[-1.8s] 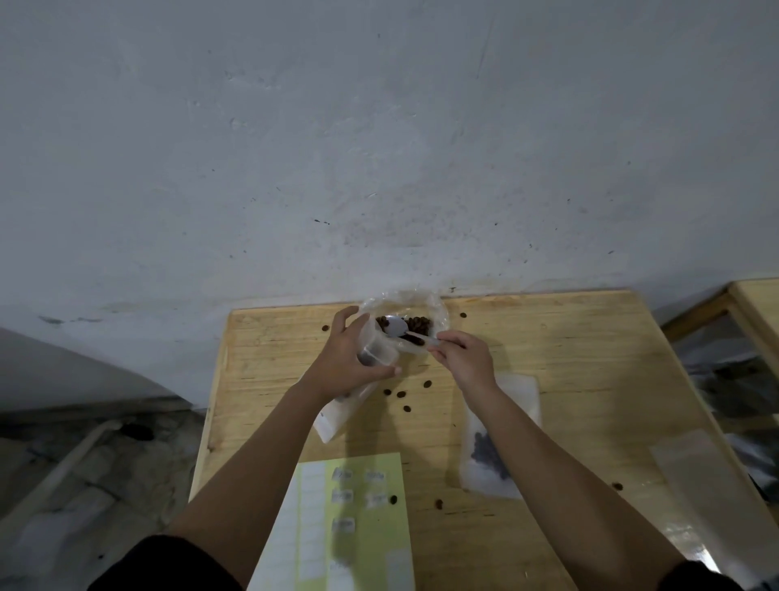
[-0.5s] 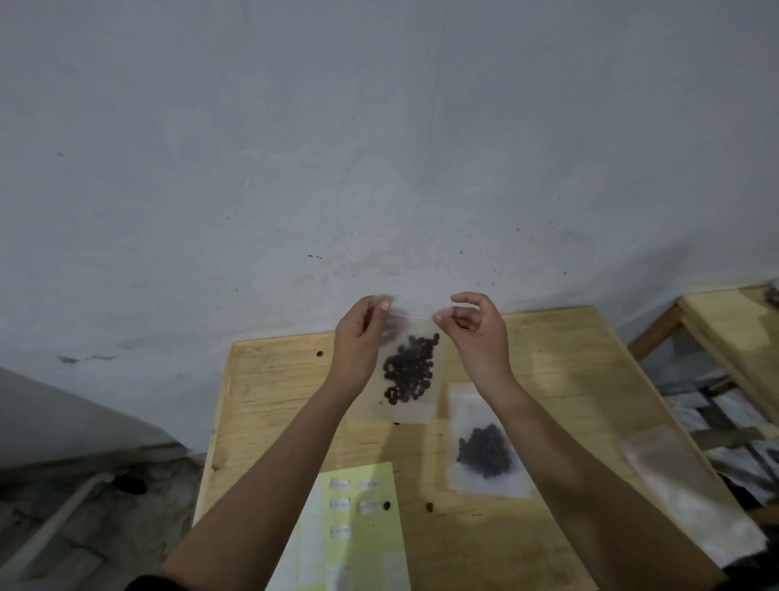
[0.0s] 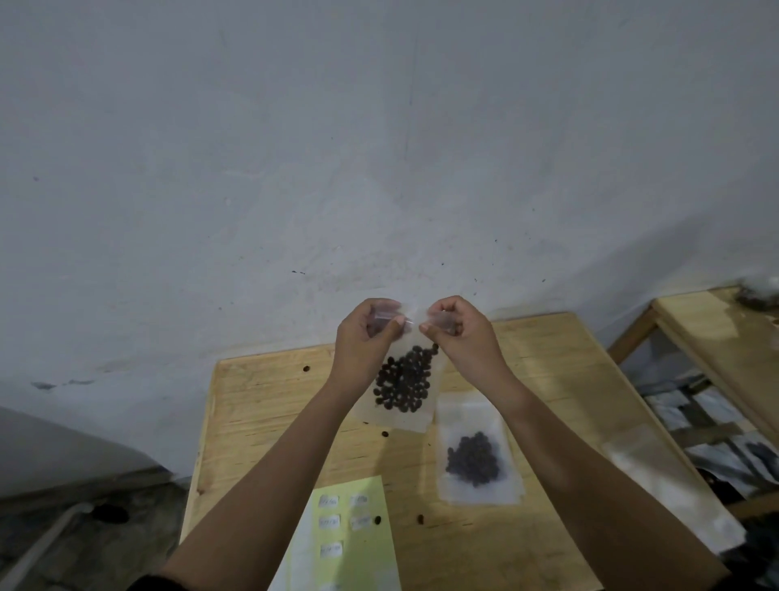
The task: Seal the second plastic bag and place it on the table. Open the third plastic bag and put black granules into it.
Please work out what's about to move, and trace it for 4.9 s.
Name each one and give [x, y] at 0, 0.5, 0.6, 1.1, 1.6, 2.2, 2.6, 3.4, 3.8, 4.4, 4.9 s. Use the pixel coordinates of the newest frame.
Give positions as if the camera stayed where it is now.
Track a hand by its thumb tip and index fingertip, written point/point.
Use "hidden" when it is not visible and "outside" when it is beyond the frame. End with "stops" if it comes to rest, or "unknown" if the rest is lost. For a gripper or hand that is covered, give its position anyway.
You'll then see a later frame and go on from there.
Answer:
translucent zip bag with dark beans: [405, 369] [411, 361] [411, 362] [422, 367] [474, 413] [481, 441] stops
translucent zip bag: [676, 490] [676, 490] [676, 490] [676, 490] [676, 490] [676, 490] [676, 490] [672, 482] [668, 487] [660, 418] [585, 330]
left hand: [400, 319]/[400, 308] [396, 315]/[404, 307] [403, 317]/[407, 306] [402, 320]/[404, 294] [448, 385]/[439, 347] [468, 425]/[443, 389] [473, 416]/[452, 391] [646, 475]/[625, 437] [636, 476]/[619, 435] [618, 391]/[619, 380] [582, 327]/[577, 307]
right hand: [420, 324]/[430, 313] [417, 314]/[429, 309] [417, 313]/[431, 309] [446, 321]/[457, 310] [494, 387]/[518, 370] [497, 424]/[500, 403] [496, 425]/[497, 407] [658, 454]/[670, 437] [641, 448]/[651, 436] [652, 380]/[656, 373] [570, 305]/[571, 306]

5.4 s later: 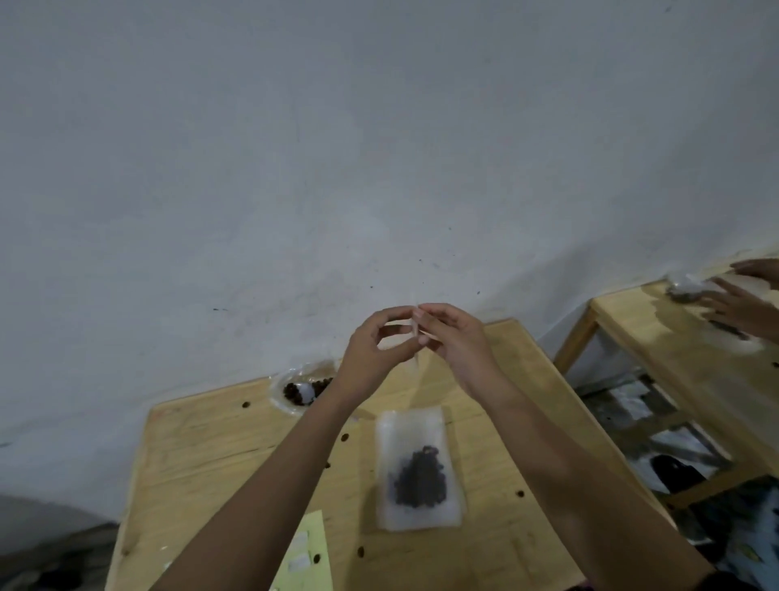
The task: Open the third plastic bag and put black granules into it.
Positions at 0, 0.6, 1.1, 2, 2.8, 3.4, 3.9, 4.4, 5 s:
translucent zip bag: [416, 341] [391, 351] [368, 350] [345, 369] [347, 382] [344, 390] [333, 371] [319, 374] [254, 437]
left hand: [425, 335]/[417, 309] [392, 340]/[393, 336] [379, 341]/[378, 335] [356, 353]/[362, 348] [353, 362]/[356, 362] [356, 370]/[357, 354] [366, 403]/[326, 313] [352, 393]/[325, 337] [289, 447]/[267, 380]
right hand: [416, 315]/[416, 311] [387, 318]/[391, 316] [389, 323]/[381, 327] [368, 339]/[362, 343] [367, 360]/[359, 359] [374, 355]/[370, 359] [351, 344]/[351, 330] [323, 392]/[335, 364] [342, 382]/[337, 378]

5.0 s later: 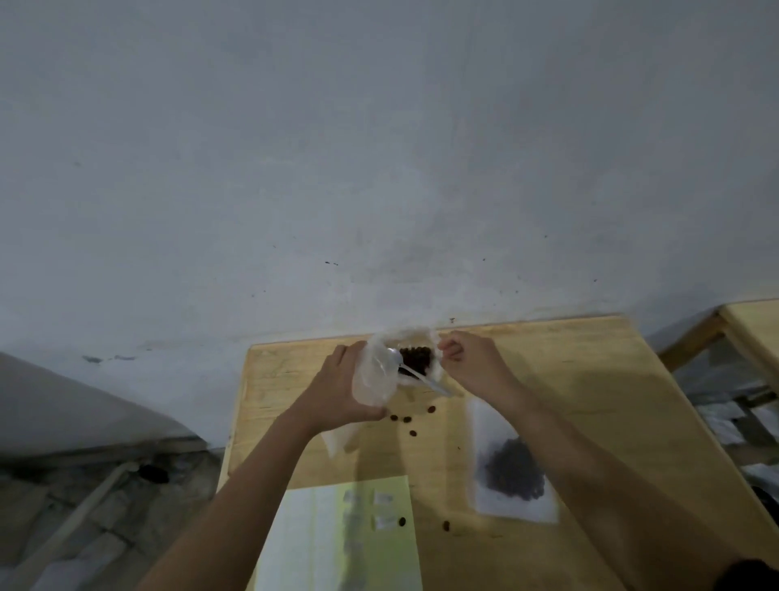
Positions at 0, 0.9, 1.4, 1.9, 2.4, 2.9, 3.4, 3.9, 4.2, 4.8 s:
translucent zip bag: [362, 396] [375, 385] [379, 388] [376, 392] [382, 388] [390, 385] [383, 390] [379, 394] [381, 397] [395, 400]
metal spoon: [420, 377] [427, 336] [437, 349] [429, 348] [452, 339] [454, 346] [443, 362] [459, 344] [436, 346] [455, 350]
left hand: [392, 411]/[370, 341] [403, 390]/[380, 340] [411, 396]/[387, 344] [407, 403]/[381, 347] [418, 399]/[383, 344] [422, 401]/[397, 343] [415, 398]/[388, 341] [414, 403]/[374, 346] [420, 402]/[380, 345] [429, 414]/[402, 349]
right hand: [447, 356]/[440, 350] [444, 329]/[436, 332] [458, 355]/[447, 353] [456, 352]/[448, 349] [479, 338]/[470, 338] [473, 350]/[463, 348] [469, 368]/[462, 364] [493, 347]/[485, 344] [466, 341]/[455, 342] [469, 357]/[454, 352]

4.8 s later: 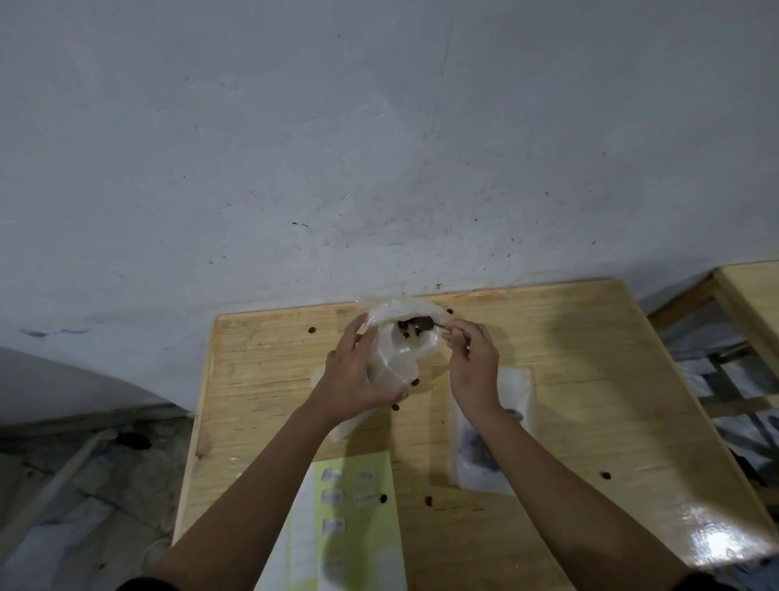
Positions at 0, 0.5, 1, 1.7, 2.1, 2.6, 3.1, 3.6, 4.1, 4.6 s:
translucent zip bag: [375, 378] [370, 372] [379, 383] [365, 377] [367, 376] [369, 399] [371, 395] [371, 387] [362, 381] [364, 375]
metal spoon: [442, 327] [441, 338] [431, 355] [449, 330] [447, 320] [437, 310] [437, 319] [433, 341] [418, 338] [451, 328]
left hand: [412, 394]/[383, 321] [410, 386]/[371, 318] [415, 396]/[385, 325] [405, 387]/[361, 319] [407, 385]/[366, 319] [408, 410]/[379, 346] [409, 401]/[374, 343] [410, 394]/[380, 333] [399, 386]/[370, 328] [408, 381]/[361, 321]
right hand: [456, 330]/[440, 325] [468, 339]/[457, 336] [452, 358]/[443, 351] [493, 332]/[483, 328] [478, 316]/[467, 315] [452, 323]/[441, 311] [455, 327]/[442, 319] [461, 342]/[450, 339] [449, 346]/[438, 339] [495, 329]/[484, 324]

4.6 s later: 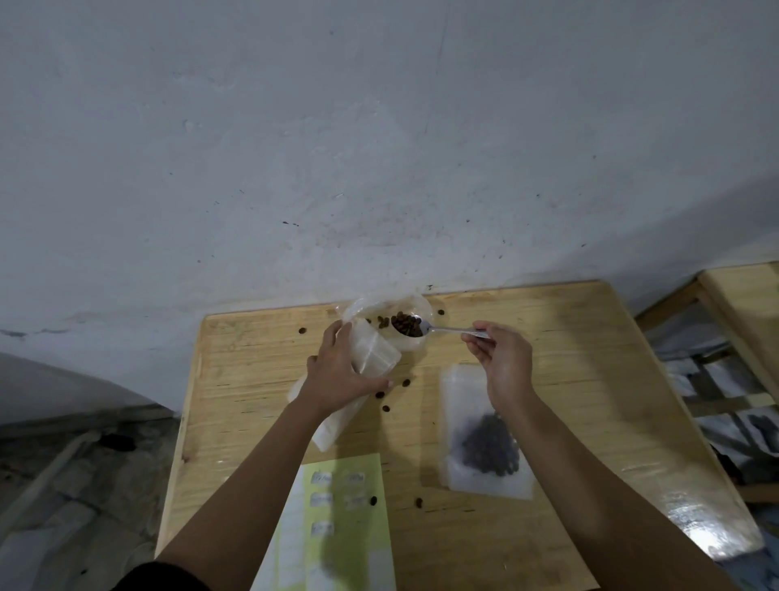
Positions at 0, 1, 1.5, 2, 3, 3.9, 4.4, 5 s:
metal spoon: [442, 329] [424, 348] [424, 336] [415, 327] [407, 336] [415, 331] [414, 323] [495, 321]
left hand: [399, 383]/[352, 322] [397, 402]/[363, 329] [391, 387]/[343, 326] [390, 375]/[342, 318] [392, 386]/[353, 323] [389, 375]/[341, 320] [396, 370]/[345, 314] [397, 373]/[343, 315]
right hand: [486, 331]/[475, 326] [448, 353]/[442, 348] [456, 341]/[448, 339] [454, 320]/[439, 319] [430, 345]/[422, 339] [452, 340]/[442, 334] [444, 318]/[433, 317] [520, 334]/[519, 325]

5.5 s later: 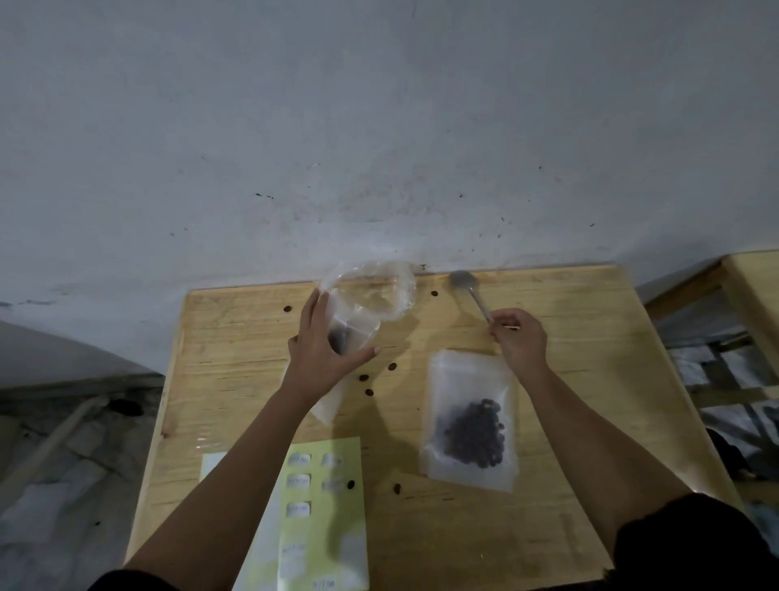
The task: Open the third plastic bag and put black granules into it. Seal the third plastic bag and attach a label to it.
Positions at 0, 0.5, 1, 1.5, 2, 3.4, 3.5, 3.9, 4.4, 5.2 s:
translucent zip bag: [342, 355] [343, 355] [335, 348] [332, 343] [341, 340] [345, 353] [344, 353] [347, 342] [299, 383] [197, 425]
small white sticker label: [299, 459] [299, 459] [299, 459] [299, 459] [299, 459] [299, 459] [299, 459] [299, 459] [299, 459] [295, 442]
left hand: [385, 349]/[328, 289] [384, 351]/[325, 289] [377, 343]/[316, 281] [301, 293]/[329, 274] [313, 282]/[308, 272] [323, 292]/[321, 264] [329, 294]/[327, 264] [316, 293]/[317, 256] [287, 364]/[288, 339] [183, 412]/[170, 386]
right hand: [492, 328]/[491, 319] [492, 329]/[489, 324] [418, 306]/[413, 298] [367, 281]/[373, 268] [368, 284]/[371, 290] [345, 295]/[356, 278] [347, 293]/[358, 282] [370, 292]/[371, 276] [346, 337]/[344, 334] [291, 432]/[286, 440]

